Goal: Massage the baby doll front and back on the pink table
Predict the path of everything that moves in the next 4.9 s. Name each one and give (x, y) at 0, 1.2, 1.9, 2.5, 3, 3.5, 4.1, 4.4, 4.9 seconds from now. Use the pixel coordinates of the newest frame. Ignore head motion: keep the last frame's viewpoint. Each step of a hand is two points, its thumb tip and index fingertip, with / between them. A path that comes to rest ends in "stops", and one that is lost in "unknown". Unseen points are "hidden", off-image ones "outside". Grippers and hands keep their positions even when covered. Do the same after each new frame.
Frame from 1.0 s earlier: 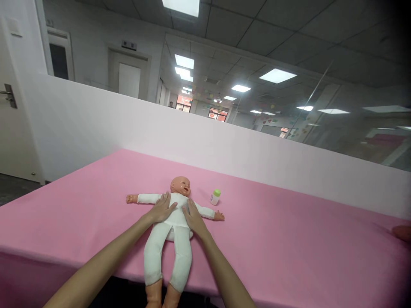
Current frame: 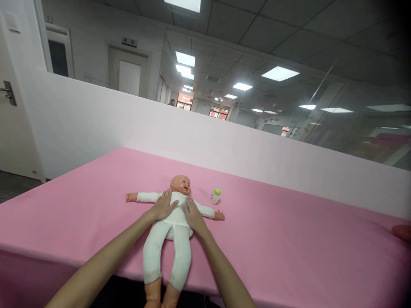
right hand: (183, 204)/(186, 196) (187, 208)/(189, 199) (217, 209)/(218, 214) (215, 194)/(214, 196) (188, 190)/(190, 199) (216, 200)/(220, 208) (189, 189)/(191, 199) (207, 188)/(210, 195) (213, 192)/(214, 198)

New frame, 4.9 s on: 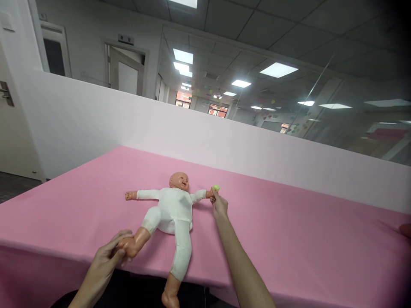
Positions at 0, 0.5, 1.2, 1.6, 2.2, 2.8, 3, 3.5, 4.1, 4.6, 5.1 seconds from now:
left hand: (128, 245)/(131, 237) (166, 209)/(169, 206) (126, 242)/(132, 235) (168, 204)/(171, 205) (122, 262)/(127, 255) (168, 204)/(172, 203) (158, 210)/(163, 208) (120, 254)/(128, 250) (161, 208)/(165, 207) (117, 266)/(124, 257) (166, 208)/(171, 207)
right hand: (212, 188)/(213, 194) (191, 186)/(193, 194) (211, 187)/(213, 192) (186, 187)/(189, 196) (214, 198)/(217, 204) (187, 185)/(189, 195) (198, 182)/(200, 189) (213, 194)/(216, 201) (192, 184)/(195, 191) (214, 196)/(218, 203) (186, 186)/(189, 195)

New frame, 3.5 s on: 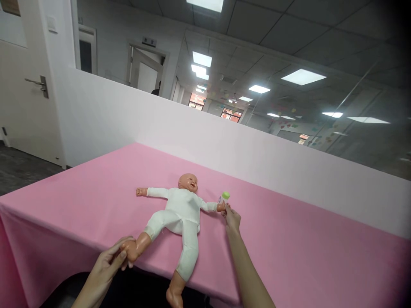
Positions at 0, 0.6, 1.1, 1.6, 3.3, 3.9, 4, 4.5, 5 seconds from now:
left hand: (130, 247)/(136, 245) (171, 208)/(175, 208) (126, 259)/(132, 251) (176, 210)/(180, 209) (148, 197)/(145, 196) (158, 181)/(155, 179) (165, 181)/(163, 178) (187, 193)/(186, 192) (151, 183)/(147, 185)
right hand: (223, 201)/(225, 209) (203, 188)/(204, 196) (223, 204)/(227, 211) (197, 190)/(198, 199) (177, 307)/(179, 294) (227, 279)/(222, 266) (223, 262)/(219, 252) (199, 222)/(197, 213) (216, 297)/(214, 283)

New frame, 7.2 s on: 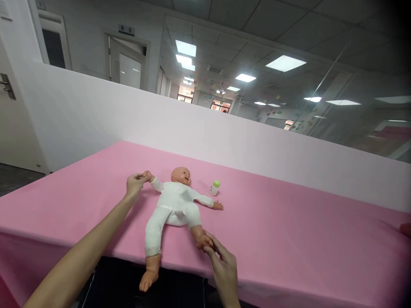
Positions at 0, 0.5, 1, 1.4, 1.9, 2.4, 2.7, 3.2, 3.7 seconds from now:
left hand: (151, 176)/(149, 178) (160, 176)/(157, 176) (165, 181)/(162, 180) (141, 182)/(137, 185) (177, 184)/(174, 184) (143, 181)/(139, 183) (149, 177)/(145, 178) (173, 183)/(171, 184) (139, 180)/(136, 184)
right hand: (205, 243)/(203, 232) (200, 246)/(199, 235) (193, 224)/(191, 214) (201, 269)/(200, 257) (186, 217)/(183, 209) (204, 259)/(202, 248) (204, 253)/(202, 242) (186, 218)/(184, 210) (204, 270)/(202, 256)

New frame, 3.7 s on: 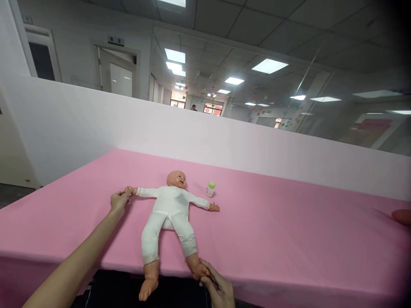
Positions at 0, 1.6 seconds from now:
right hand: (203, 273)/(200, 260) (199, 292)/(202, 265)

